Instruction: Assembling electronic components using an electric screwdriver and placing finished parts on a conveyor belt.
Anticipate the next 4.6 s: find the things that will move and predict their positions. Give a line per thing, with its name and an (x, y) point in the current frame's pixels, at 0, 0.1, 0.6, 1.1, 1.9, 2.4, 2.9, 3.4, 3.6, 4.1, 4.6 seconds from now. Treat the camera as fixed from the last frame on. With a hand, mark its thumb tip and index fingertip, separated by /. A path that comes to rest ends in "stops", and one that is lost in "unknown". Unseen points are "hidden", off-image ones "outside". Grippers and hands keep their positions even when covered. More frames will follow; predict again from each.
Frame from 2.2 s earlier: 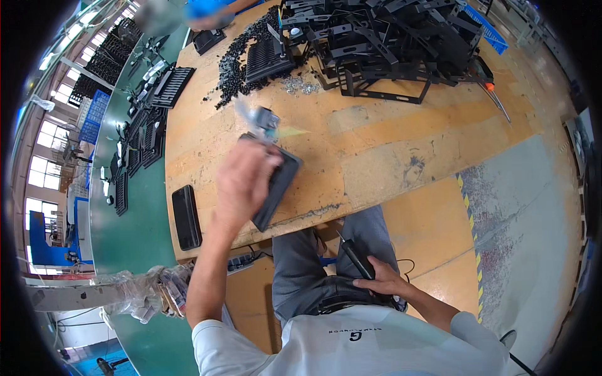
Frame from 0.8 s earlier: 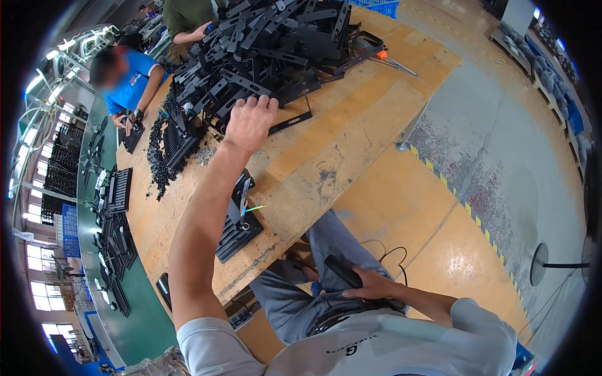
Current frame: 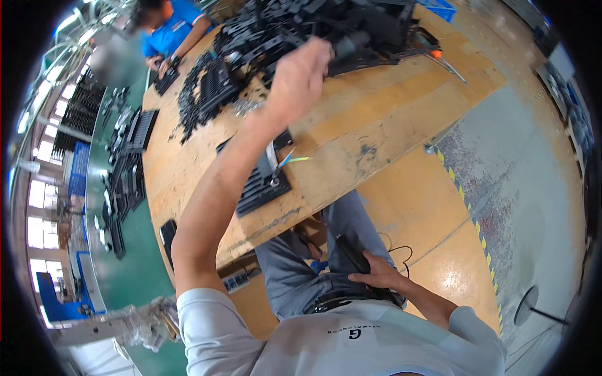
black U-shaped metal bracket: (340, 47) (277, 25) (201, 174) (227, 176) (232, 197) stops
black electric screwdriver: (354, 256) (354, 255) (346, 259) (350, 258) (349, 260) (349, 256) (350, 271) (299, 264) (300, 264) (303, 266) (306, 264)
small black screw: hidden hidden hidden hidden hidden (189, 137) (169, 143) (230, 216) (241, 224) (250, 229) (261, 230)
left hand: (322, 64)/(327, 57) (277, 33)/(283, 25) (201, 147)/(205, 153) (227, 146)/(223, 138) (180, 154)/(180, 150) (185, 142)/(185, 137) (169, 146)/(170, 144) (221, 217)/(230, 212) (231, 224)/(241, 220) (244, 229)/(249, 226) (254, 226)/(258, 223)
right hand: (350, 279)/(360, 259) (349, 279)/(359, 258) (343, 281)/(354, 255) (344, 279)/(356, 253) (346, 280)/(352, 257) (346, 278)/(355, 258) (354, 299)/(353, 272) (302, 306)/(298, 264) (299, 304)/(301, 269) (307, 304)/(302, 271) (307, 300)/(306, 269)

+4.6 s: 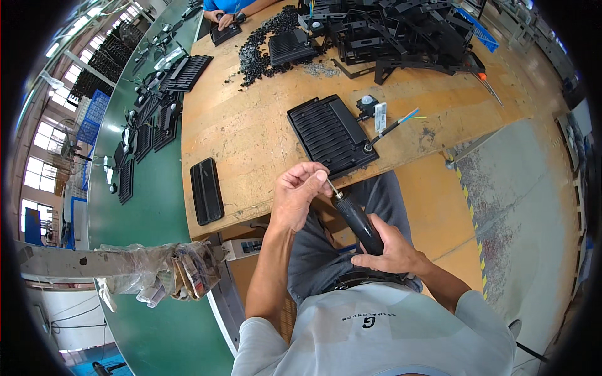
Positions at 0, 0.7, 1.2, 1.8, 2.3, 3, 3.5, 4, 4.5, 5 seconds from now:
black electric screwdriver: (359, 225) (359, 220) (348, 211) (374, 221) (369, 221) (389, 229) (383, 224) (380, 221) stops
small black screw: (326, 179) (332, 175) (318, 161) (350, 169) (341, 173) (362, 174) (356, 172) (353, 169) (350, 164) (351, 163)
left hand: (321, 172)/(324, 171) (333, 171)/(336, 173) (320, 165)/(327, 163) (264, 91)/(263, 89) (245, 90)/(244, 89) (300, 100)/(301, 97) (347, 149)/(348, 145) (346, 151)/(349, 147) (345, 157)/(347, 153) (345, 158)/(347, 153)
right hand: (355, 263)/(355, 231) (354, 263)/(351, 229) (339, 246)/(348, 203) (359, 255)/(367, 218) (357, 255)/(365, 222) (381, 262)/(380, 237) (376, 254)/(376, 231) (372, 251)/(374, 231) (366, 251)/(371, 230) (366, 250)/(369, 225)

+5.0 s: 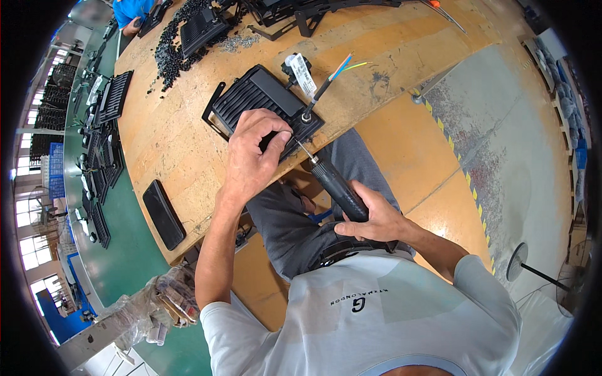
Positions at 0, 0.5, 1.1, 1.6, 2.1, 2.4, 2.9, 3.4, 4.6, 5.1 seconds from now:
black floodlight with sensor and cable: (267, 109) (267, 109) (267, 109) (267, 109) (267, 109) (267, 109) (267, 109) (267, 109) (261, 135) (256, 143)
black U-shaped metal bracket: (219, 133) (220, 134) (223, 140) (230, 130) (229, 129) (227, 130) (225, 129) (224, 129) (232, 110) (265, 104)
black electric screwdriver: (340, 192) (339, 194) (336, 198) (338, 195) (338, 196) (339, 195) (347, 191) (350, 193) (391, 194) (373, 213)
left hand: (284, 136)/(284, 130) (285, 147)/(286, 137) (288, 151)/(286, 144) (292, 148)/(291, 143) (291, 147)/(289, 143) (291, 148)/(286, 140) (282, 158)/(277, 132) (287, 163)/(281, 135) (192, 220)/(172, 207) (209, 144)/(211, 141)
right hand: (337, 231)/(335, 199) (334, 233)/(334, 206) (332, 237)/(329, 204) (333, 234)/(330, 204) (333, 233)/(331, 202) (335, 233)/(330, 202) (347, 236)/(339, 201) (351, 237)/(339, 201) (397, 224)/(369, 200) (379, 249)/(363, 217)

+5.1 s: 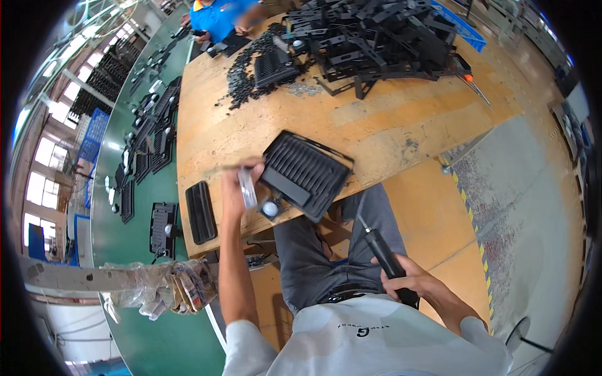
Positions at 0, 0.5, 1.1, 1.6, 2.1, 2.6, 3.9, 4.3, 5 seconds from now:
black floodlight with sensor and cable: (303, 176) (311, 162) stops
black U-shaped metal bracket: (321, 146) (344, 153) stops
black electric screwdriver: (386, 258) (381, 255) (374, 256) (347, 248) (349, 250) (350, 263) (341, 255) (343, 248) (347, 254)
small black screw: hidden hidden hidden (294, 207) (308, 206) (305, 227) (305, 219) (319, 202) (319, 213)
left hand: (263, 165)/(265, 164) (238, 131)/(243, 123) (223, 117)/(223, 115) (281, 206)/(286, 201) (304, 208)/(309, 205) (304, 223)/(305, 223) (301, 213)/(309, 214) (315, 198)/(323, 199) (311, 206)/(323, 210)
right hand: (384, 288)/(376, 260) (376, 283)/(380, 264) (371, 286)/(374, 259) (348, 289)/(347, 246) (349, 287)/(348, 249) (356, 298)/(345, 270) (340, 292)/(339, 260) (335, 284)/(341, 249) (338, 288)/(345, 255)

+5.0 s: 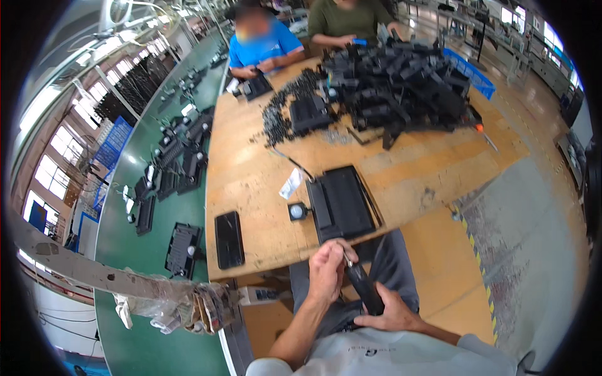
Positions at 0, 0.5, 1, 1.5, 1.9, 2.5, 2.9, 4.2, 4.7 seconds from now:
black U-shaped metal bracket: (372, 197) (372, 197) (372, 197) (372, 197) (372, 197) (373, 184) (376, 182) (375, 188) (375, 188)
black electric screwdriver: (365, 289) (372, 271) (380, 272) (396, 268) (394, 280) (389, 284) (397, 273) (392, 265) (386, 269)
small black screw: (342, 250) (354, 222) (361, 227) (378, 218) (369, 234) (361, 238) (371, 229) (355, 227) (354, 227)
left hand: (337, 243)/(348, 247) (268, 208)/(271, 200) (321, 140)/(322, 138) (324, 140)/(324, 141) (338, 166)/(337, 162) (331, 238)/(331, 234) (350, 221)/(350, 216) (355, 220)/(355, 216) (355, 221)/(357, 217)
right hand: (356, 319)/(362, 290) (358, 304)/(368, 278) (368, 300)/(375, 275) (384, 297)/(390, 269) (391, 312)/(388, 287) (383, 314)/(385, 292) (391, 301)/(393, 281) (393, 294)/(391, 266) (383, 298)/(386, 276)

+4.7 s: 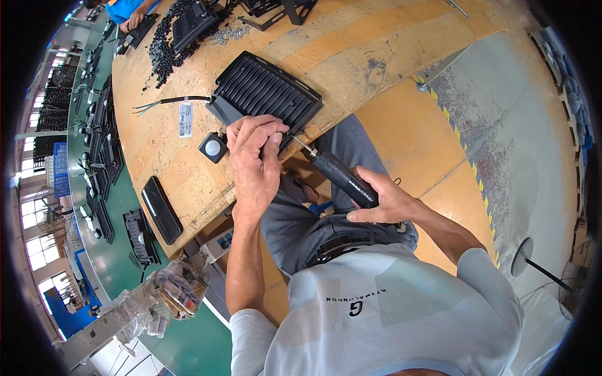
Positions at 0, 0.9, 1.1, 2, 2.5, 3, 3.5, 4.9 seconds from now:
black floodlight with sensor and cable: (263, 100) (263, 100) (263, 100) (263, 100) (263, 100) (263, 100) (248, 111) outside
black U-shaped metal bracket: (291, 76) (291, 76) (291, 76) (291, 76) (291, 76) (291, 76) (266, 88) hidden
black electric screwdriver: (345, 180) (344, 173) (347, 173) (339, 191) (339, 193) (335, 179) (374, 187) (316, 229)
left hand: (279, 134)/(280, 128) (252, 96)/(265, 68) (272, 97)/(281, 65) (286, 96)/(294, 68) (289, 94)/(299, 59) (289, 89)/(298, 60) (312, 160)/(312, 98) outside
right hand: (350, 220)/(349, 187) (352, 213)/(345, 184) (354, 212)/(346, 182) (339, 235)/(333, 202) (335, 237)/(345, 205) (343, 221)/(348, 185) (372, 227)/(377, 195) (338, 242)/(324, 226)

